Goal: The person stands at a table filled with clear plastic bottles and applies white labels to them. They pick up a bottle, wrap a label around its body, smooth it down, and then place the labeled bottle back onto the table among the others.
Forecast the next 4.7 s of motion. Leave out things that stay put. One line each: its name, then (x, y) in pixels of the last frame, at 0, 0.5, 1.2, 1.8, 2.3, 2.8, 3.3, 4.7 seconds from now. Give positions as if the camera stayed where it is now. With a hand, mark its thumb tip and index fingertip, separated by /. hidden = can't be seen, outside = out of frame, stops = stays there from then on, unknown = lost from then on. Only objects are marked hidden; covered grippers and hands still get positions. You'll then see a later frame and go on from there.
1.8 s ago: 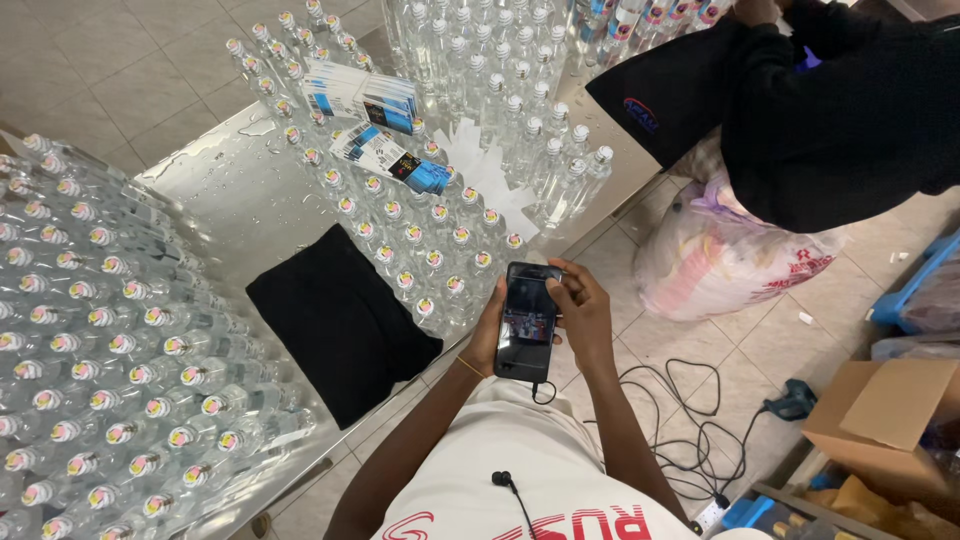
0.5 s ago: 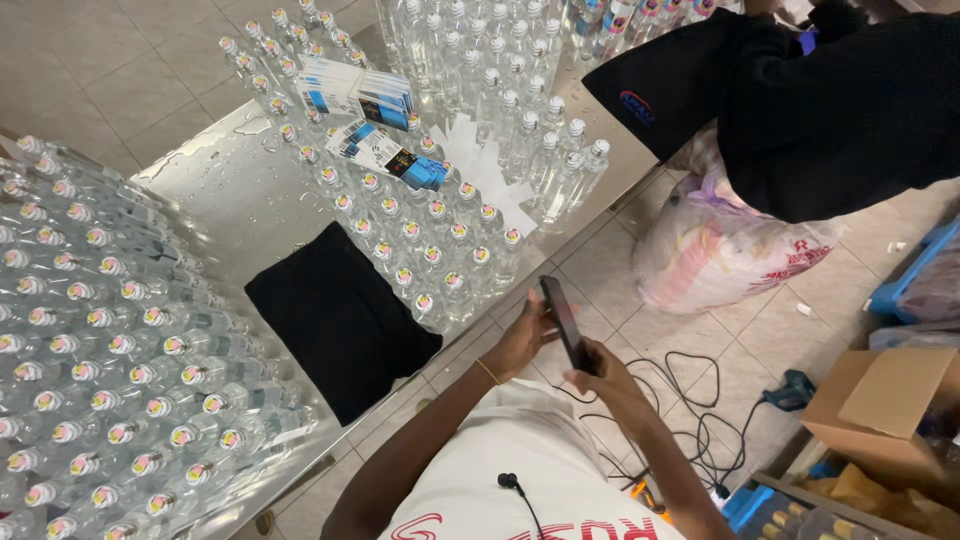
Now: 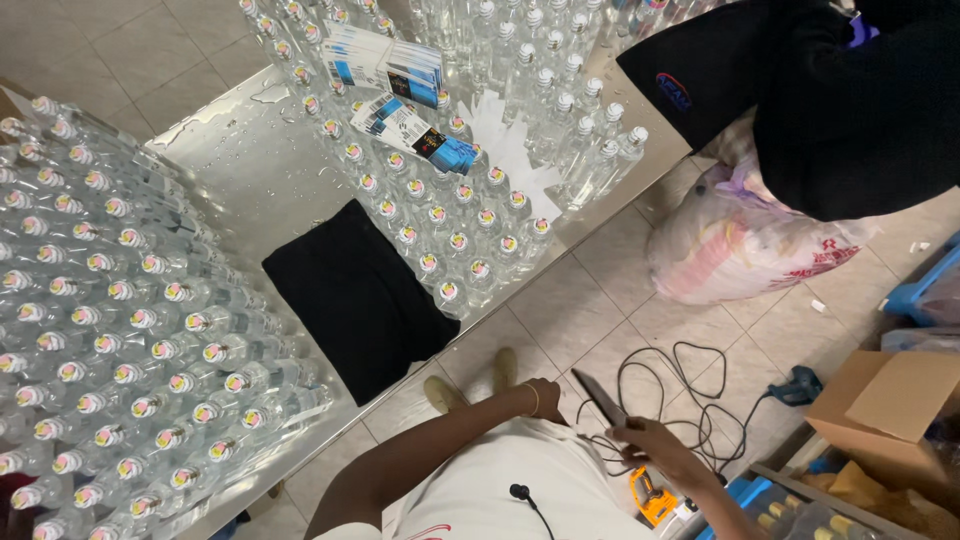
black smartphone: (603, 402) (608, 461) (612, 426) hidden hidden hidden hidden hidden
left hand: (575, 441)/(554, 414) (570, 422)/(560, 417) (581, 399)/(572, 402) (554, 385)/(565, 385) (558, 370)/(560, 370) (554, 394)/(561, 400) (566, 394)/(557, 400) (476, 424)/(480, 429)
right hand: (608, 440)/(614, 446) (613, 493)/(642, 486) (602, 434)/(626, 447) (597, 386)/(583, 380) (569, 371)/(549, 360) (570, 388)/(561, 393) (567, 393)/(564, 398) (449, 418)/(446, 400)

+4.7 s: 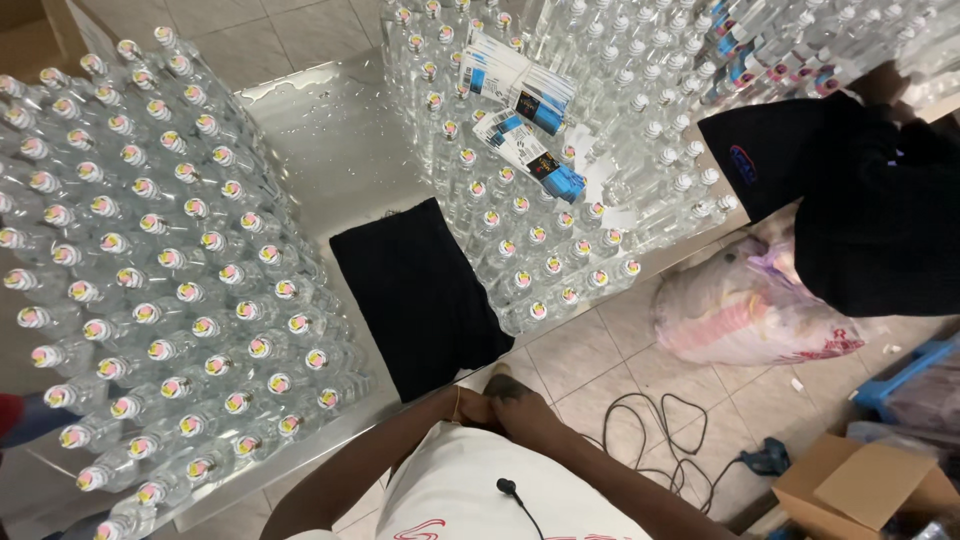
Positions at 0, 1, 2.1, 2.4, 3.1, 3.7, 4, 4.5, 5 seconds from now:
clear plastic bottle with stickered cap: (533, 316) (533, 316) (533, 316) (529, 319) (417, 329) stops
blue, black and white label: hidden hidden (522, 152) (528, 155) (476, 284) (444, 323) (443, 322) (446, 342) (469, 342)
left hand: (514, 445)/(517, 450) (582, 393)/(582, 399) (482, 321)/(486, 294) (563, 336)/(520, 311) (423, 300)/(398, 297) (385, 325)/(396, 317) (399, 329)/(397, 321) (428, 354)/(419, 343) (449, 361)/(440, 341)
right hand: (494, 434)/(492, 416) (708, 228)/(632, 258) (555, 209)/(550, 193) (572, 183)/(569, 175) (544, 309)/(546, 298) (495, 353)/(495, 343) (492, 354)/(506, 326) (432, 364)/(435, 331) (450, 364)/(445, 332)

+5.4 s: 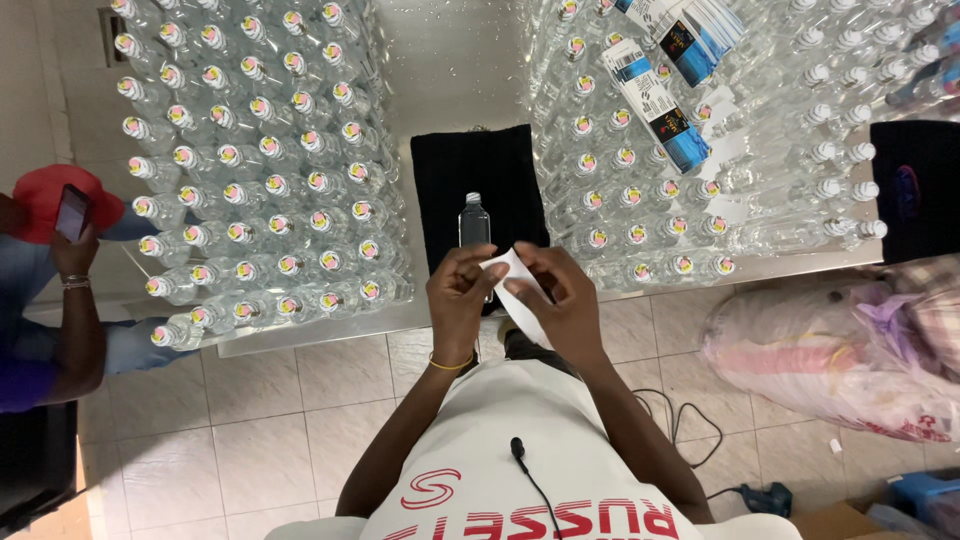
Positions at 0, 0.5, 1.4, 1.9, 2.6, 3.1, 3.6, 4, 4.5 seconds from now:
blue, black and white label: (519, 294) (543, 233) (511, 285) (519, 291) (527, 278) (613, 242) (735, 243) (936, 300) (755, 222)
white label backing strip: hidden hidden hidden hidden (529, 323) (630, 284) (738, 243) (776, 102) (828, 132)
left hand: (503, 273)/(492, 255) (491, 275)/(484, 262) (504, 272)/(505, 263) (509, 280)/(518, 271) (530, 270)/(516, 231) (620, 309)/(623, 262) (722, 224)/(728, 226) (751, 43)/(751, 45) (728, 257)/(739, 224)
right hand: (509, 291)/(520, 256) (587, 250)/(626, 232) (514, 272)/(513, 260) (529, 275)/(520, 283) (557, 287)/(558, 262) (652, 267)/(647, 261) (743, 269)/(746, 264) outside (777, 243)/(771, 231)

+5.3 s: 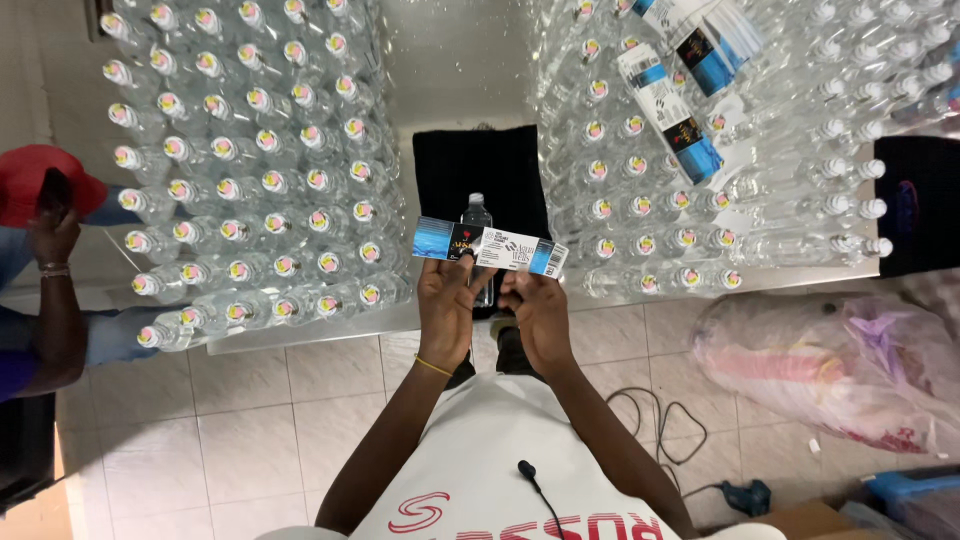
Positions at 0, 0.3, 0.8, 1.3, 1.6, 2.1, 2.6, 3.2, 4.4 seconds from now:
clear plastic bottle with stickered cap: (478, 251) (478, 251) (478, 251) (478, 251) (478, 251) (478, 251) (483, 276) (497, 250) (547, 229)
blue, black and white label: (489, 247) (477, 276) (480, 286) (479, 286) (480, 286) (485, 281) (515, 302) (535, 266) (534, 259)
left hand: (466, 269)/(456, 250) (456, 277)/(451, 275) (461, 280)/(457, 283) (461, 281)/(456, 283) (463, 279)/(457, 282) (475, 279)/(465, 280) (494, 262)/(473, 250) (527, 248)/(486, 228) (554, 273)/(522, 226)
right hand: (521, 282)/(514, 280) (500, 285)/(500, 295) (502, 293)/(499, 298) (501, 293)/(499, 299) (499, 291)/(499, 300) (483, 291)/(508, 286) (517, 334)/(561, 283) (540, 309)/(562, 268) (522, 281)/(526, 205)

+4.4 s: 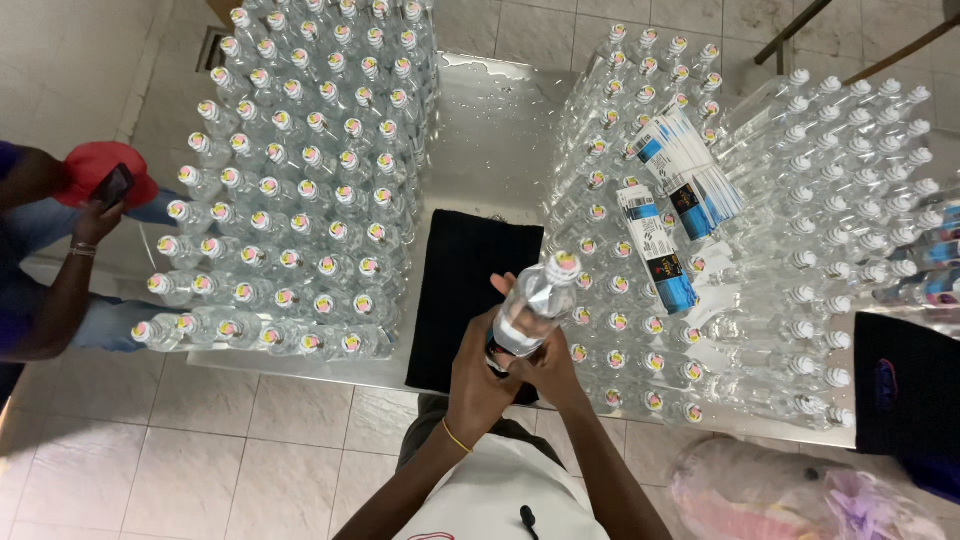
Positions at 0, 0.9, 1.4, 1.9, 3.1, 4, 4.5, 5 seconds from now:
clear plastic bottle with stickered cap: (526, 318) (526, 201) (459, 41) (453, 55) stops
blue, black and white label: (511, 343) (493, 227) (459, 66) (452, 62) stops
clear plastic bottle with stickered cap: (571, 355) hidden hidden hidden (518, 353) (486, 335) (488, 323) (488, 323)
blue, black and white label: hidden hidden hidden hidden (656, 248) (501, 320) (444, 339) (471, 344)
left hand: (523, 359)/(503, 310) (462, 311)/(439, 267) (475, 390)/(487, 370) (490, 374)/(501, 365) (533, 368)/(509, 335) (437, 310)/(464, 299) (430, 320)/(432, 292) (451, 344)/(453, 328)
right hand: (487, 358)/(508, 292) (497, 195)/(512, 174) (427, 40)/(454, 2) (533, 39)/(517, 31) (667, 295)/(685, 279) (523, 364)/(529, 349) (481, 386)/(465, 376) (466, 355)/(493, 335)

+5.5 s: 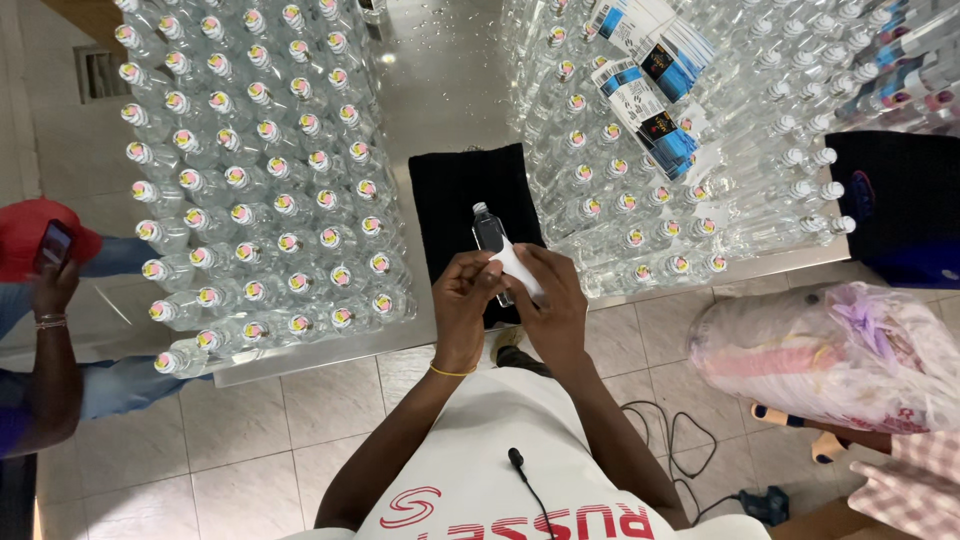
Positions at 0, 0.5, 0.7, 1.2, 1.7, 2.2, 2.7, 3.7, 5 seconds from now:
blue, black and white label: (518, 272) (536, 263) (555, 259) (567, 241) (567, 262) (618, 246) (744, 251) (744, 218) (504, 285)
white label backing strip: hidden hidden hidden hidden (564, 295) (645, 277) (730, 258) (757, 147) hidden
left hand: (498, 272)/(495, 264) (535, 273)/(532, 259) (558, 275)/(554, 262) (529, 246)/(526, 235) (560, 249)/(550, 221) (652, 296)/(638, 233) (752, 235)/(753, 234) (650, 206)/(666, 239) (497, 302)/(501, 298)
right hand: (508, 284)/(520, 255) (537, 284)/(540, 258) (559, 272)/(554, 263) (595, 271)/(590, 272) (581, 268)/(584, 248) (637, 258)/(636, 253) (743, 259)/(747, 252) (739, 284)/(739, 273) (538, 289)/(543, 296)

